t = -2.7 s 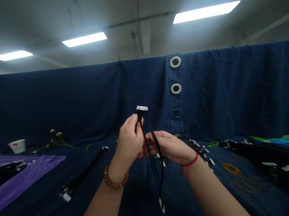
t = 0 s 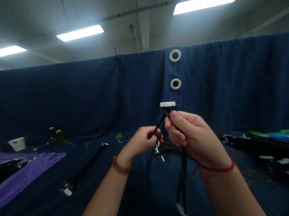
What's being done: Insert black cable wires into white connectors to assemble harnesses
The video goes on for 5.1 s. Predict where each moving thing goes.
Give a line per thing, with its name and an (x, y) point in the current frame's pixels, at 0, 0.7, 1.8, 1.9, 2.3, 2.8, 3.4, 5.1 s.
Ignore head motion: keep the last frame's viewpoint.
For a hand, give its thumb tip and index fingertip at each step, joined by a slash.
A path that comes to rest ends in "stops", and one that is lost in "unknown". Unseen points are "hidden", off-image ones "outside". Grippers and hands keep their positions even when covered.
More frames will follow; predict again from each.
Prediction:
black wire harness with white connectors: (166, 114) (162, 125) (165, 121) (164, 121) (166, 122) (211, 102) (148, 128) (198, 111)
left hand: (158, 137)/(161, 140) (162, 132)/(168, 124) (156, 151)/(154, 153) (153, 152)/(152, 153) (147, 137)/(147, 139) (132, 130)/(133, 130) (147, 133)/(154, 132) (146, 133)/(147, 135)
right hand: (169, 112)/(166, 128) (164, 125)/(165, 143) (160, 119)/(162, 139) (158, 120)/(160, 139) (154, 123)/(154, 140) (189, 107)/(189, 125) (147, 130)/(149, 148) (191, 116)/(189, 140)

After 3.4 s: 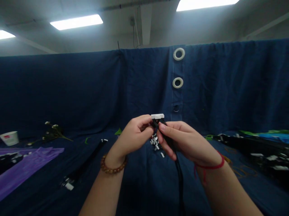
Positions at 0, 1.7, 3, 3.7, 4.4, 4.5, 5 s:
black wire harness with white connectors: (156, 125) (214, 109) hidden (158, 125) (184, 117) (174, 119) (166, 123)
left hand: (154, 130)/(161, 129) (149, 130)/(149, 131) (153, 134)/(154, 134) (158, 125)/(159, 128) (152, 130)/(154, 129) (160, 127)/(164, 123) (156, 127)/(156, 130)
right hand: (157, 126)/(159, 144) (206, 114)/(203, 136) unknown

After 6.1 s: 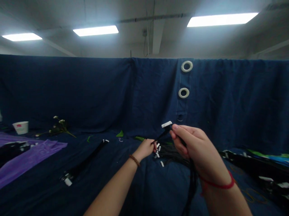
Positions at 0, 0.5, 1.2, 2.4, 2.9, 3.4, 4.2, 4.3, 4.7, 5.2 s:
black wire harness with white connectors: (168, 131) (198, 123) (167, 129) (203, 114) (174, 136) (171, 132) (168, 130) (167, 130) (166, 131) (141, 117)
left hand: (160, 145)/(159, 145) (142, 140)/(142, 138) (153, 134)/(155, 137) (162, 150)/(161, 151) (180, 145)/(186, 140) (177, 145)/(181, 148) (170, 130)/(175, 128) (168, 130)/(174, 127) (168, 128)/(173, 127) (137, 112)/(139, 113)
right hand: (169, 124)/(170, 139) (199, 123)/(200, 141) (170, 129)/(173, 145) (214, 118)/(216, 133) (180, 136)/(182, 152) (176, 130)/(177, 145) (171, 131)/(169, 144) (169, 132)/(168, 145) (168, 129)/(165, 143) (171, 138)/(164, 129)

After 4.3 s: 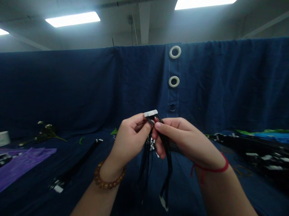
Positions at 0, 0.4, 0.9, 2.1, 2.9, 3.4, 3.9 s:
black wire harness with white connectors: (152, 122) (152, 123) (124, 112) (142, 127) (126, 110) (123, 124) (125, 130)
left hand: (154, 122)/(160, 119) (154, 120)/(159, 119) (121, 106)/(123, 108) (143, 124)/(144, 131) (110, 109)/(112, 111) (122, 115)/(121, 118) (131, 116)/(131, 121)
right hand: (153, 124)/(154, 138) (153, 121)/(150, 137) (156, 131)/(151, 121) (154, 137)/(148, 129) (196, 99)/(192, 99) (186, 114)/(192, 108) (177, 115)/(179, 114)

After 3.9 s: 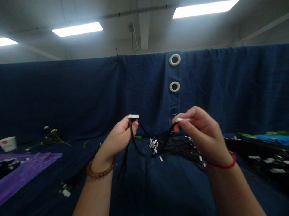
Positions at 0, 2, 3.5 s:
black wire harness with white connectors: (133, 135) (160, 197) (154, 204)
left hand: (138, 122)/(138, 126) outside (162, 205)/(177, 190)
right hand: (180, 121)/(182, 121) (149, 178)/(149, 179) (152, 170)/(150, 172)

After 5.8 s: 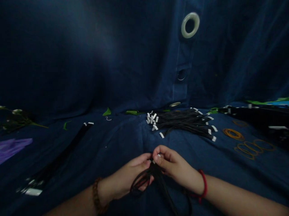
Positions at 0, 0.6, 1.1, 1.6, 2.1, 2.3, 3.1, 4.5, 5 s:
black wire harness with white connectors: (154, 169) (155, 172) (154, 175) (148, 168) (145, 165) (145, 166) (145, 166) (146, 175) (146, 175)
left hand: (154, 161)/(157, 162) (154, 160)/(154, 170) (153, 161)/(151, 173) (149, 154)/(151, 145) (146, 153)/(151, 147) (145, 151)/(151, 147) (148, 155)/(152, 148) (145, 158)/(155, 154) (146, 158)/(155, 154)
right hand: (153, 156)/(154, 160) (156, 162)/(155, 162) (155, 163)/(155, 164) (157, 178)/(152, 152) (163, 173)/(159, 178) (155, 173)/(155, 189) (166, 163)/(158, 166) (165, 171)/(169, 184) (164, 173)/(170, 186)

